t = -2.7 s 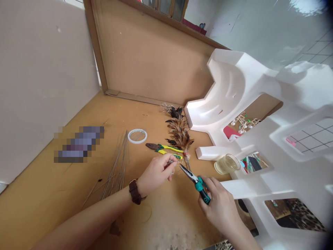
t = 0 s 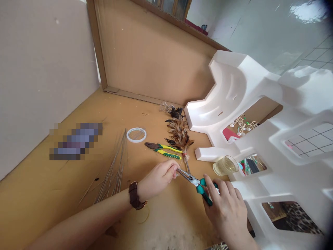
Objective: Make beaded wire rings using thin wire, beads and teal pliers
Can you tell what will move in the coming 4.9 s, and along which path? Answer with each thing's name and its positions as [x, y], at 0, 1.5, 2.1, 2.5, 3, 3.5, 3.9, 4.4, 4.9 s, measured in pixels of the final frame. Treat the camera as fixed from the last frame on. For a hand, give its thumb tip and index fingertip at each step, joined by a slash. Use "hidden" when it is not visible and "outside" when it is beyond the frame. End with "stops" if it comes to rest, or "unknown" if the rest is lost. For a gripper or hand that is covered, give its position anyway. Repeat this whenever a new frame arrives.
teal needle-nose pliers: [201, 185] [204, 186] [204, 182] [189, 195] [173, 194] stops
beaded wire ring: [176, 171] [179, 173] [176, 171] [173, 166] [176, 175] [178, 179] [178, 179] [175, 179] [177, 175]
left hand: [178, 165]/[178, 174] [181, 169]/[179, 174] [178, 164]/[177, 168] [172, 154]/[174, 158] [175, 158]/[176, 166] [179, 164]/[176, 172] [179, 162]/[179, 171] [176, 159]/[174, 169] [172, 153]/[174, 164]
right hand: [207, 190]/[205, 177] [211, 190]/[209, 177] [209, 191]/[208, 173] [192, 205]/[192, 197] [175, 195]/[174, 182] [186, 169]/[182, 175] [186, 170]/[182, 176] [185, 175]/[181, 177] [188, 169]/[184, 173]

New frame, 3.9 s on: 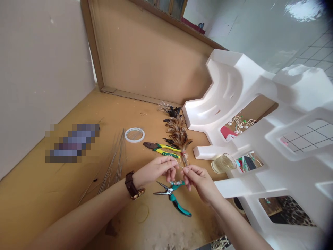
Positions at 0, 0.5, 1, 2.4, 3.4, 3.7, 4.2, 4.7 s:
beaded wire ring: [177, 177] [173, 177] [176, 173] [160, 167] [160, 173] stops
left hand: [177, 161]/[178, 170] [175, 158]/[173, 168] [171, 152]/[173, 162] [163, 147]/[162, 154] [157, 154]/[156, 159] [132, 135]/[132, 139] [143, 134]/[140, 134] unknown
right hand: [184, 169]/[181, 174] [183, 174]/[180, 175] [187, 167]/[183, 171] [172, 163]/[168, 163] [166, 168]/[167, 170] [165, 169]/[168, 170] [171, 173]/[169, 169] [186, 190]/[182, 179]

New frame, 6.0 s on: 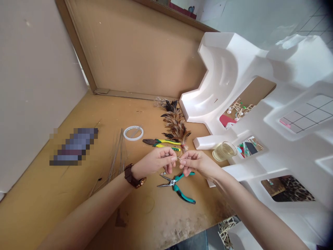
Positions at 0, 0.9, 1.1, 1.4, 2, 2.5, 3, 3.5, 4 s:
teal needle-nose pliers: [175, 185] [175, 185] [175, 185] [176, 185] [195, 183] [203, 169] [203, 170] [205, 175] [209, 171]
left hand: [178, 159]/[174, 163] [179, 160]/[176, 163] [180, 163]/[178, 166] [178, 161]/[176, 163] [176, 158]/[173, 160] [177, 162]/[173, 166] [177, 163]/[173, 166] [180, 169]/[176, 173] [179, 165]/[176, 167]
right hand: [181, 163]/[182, 164] [178, 163]/[180, 164] [179, 166]/[180, 157] [182, 200]/[177, 174] [201, 186]/[199, 180] [210, 168]/[205, 160] [213, 169]/[205, 162] [217, 180]/[212, 179] [223, 177]/[220, 178]

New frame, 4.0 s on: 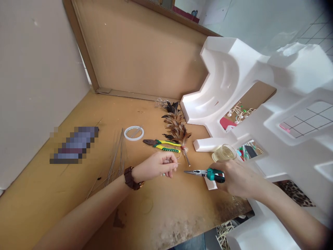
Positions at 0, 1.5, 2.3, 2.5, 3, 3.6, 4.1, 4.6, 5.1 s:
teal needle-nose pliers: [209, 174] [200, 173] [196, 172] [188, 184] [178, 190] stops
beaded wire ring: [171, 170] [169, 170] [165, 169] stops
left hand: [179, 167]/[176, 168] [178, 160]/[174, 164] [174, 156]/[172, 161] [174, 157]/[171, 160] [173, 160]/[169, 163] [167, 156]/[165, 159] [163, 154]/[164, 152] [164, 156]/[164, 157] [166, 156]/[166, 156]
right hand: [223, 180]/[220, 180] [210, 172]/[200, 163] [201, 178]/[197, 169] [192, 191]/[191, 183] [180, 190]/[176, 178] [170, 153]/[168, 152] [174, 156]/[171, 158] stops

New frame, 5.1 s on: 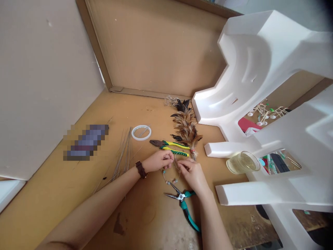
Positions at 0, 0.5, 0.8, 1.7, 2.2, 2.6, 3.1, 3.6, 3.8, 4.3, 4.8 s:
beaded wire ring: [170, 174] [170, 175] [172, 173] [170, 166] [175, 166] [174, 167] [174, 165] [174, 168] [173, 170] [174, 167] [175, 166]
left hand: [172, 161]/[172, 161] [173, 162]/[174, 162] [174, 164]/[178, 163] [172, 148]/[173, 155] [174, 153]/[176, 158] [174, 155]/[179, 155] [173, 159]/[180, 155] [179, 157]/[180, 159] [178, 158]/[178, 161] [178, 155]/[177, 159] [177, 156]/[178, 158]

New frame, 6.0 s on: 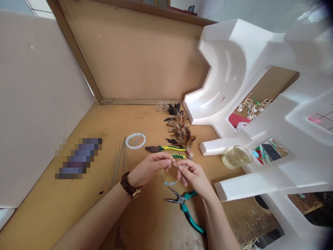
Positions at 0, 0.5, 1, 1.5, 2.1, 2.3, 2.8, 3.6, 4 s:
beaded wire ring: [170, 176] [169, 176] [168, 178] [168, 178] [169, 176] [169, 176] [168, 176] [164, 176] [158, 181]
left hand: [171, 160]/[173, 164] [171, 163]/[175, 167] [170, 166]/[173, 174] [171, 167]/[180, 174] [168, 162]/[174, 169] [168, 160]/[173, 165] [166, 159]/[174, 162] [165, 157]/[171, 160] [158, 156]/[164, 160]
right hand: [179, 166]/[176, 167] [178, 166]/[176, 169] [178, 169]/[176, 173] [178, 168]/[176, 172] [179, 168]/[177, 170] [180, 168]/[178, 171] [180, 168]/[177, 170] [189, 222]/[186, 189] [199, 212]/[196, 205]

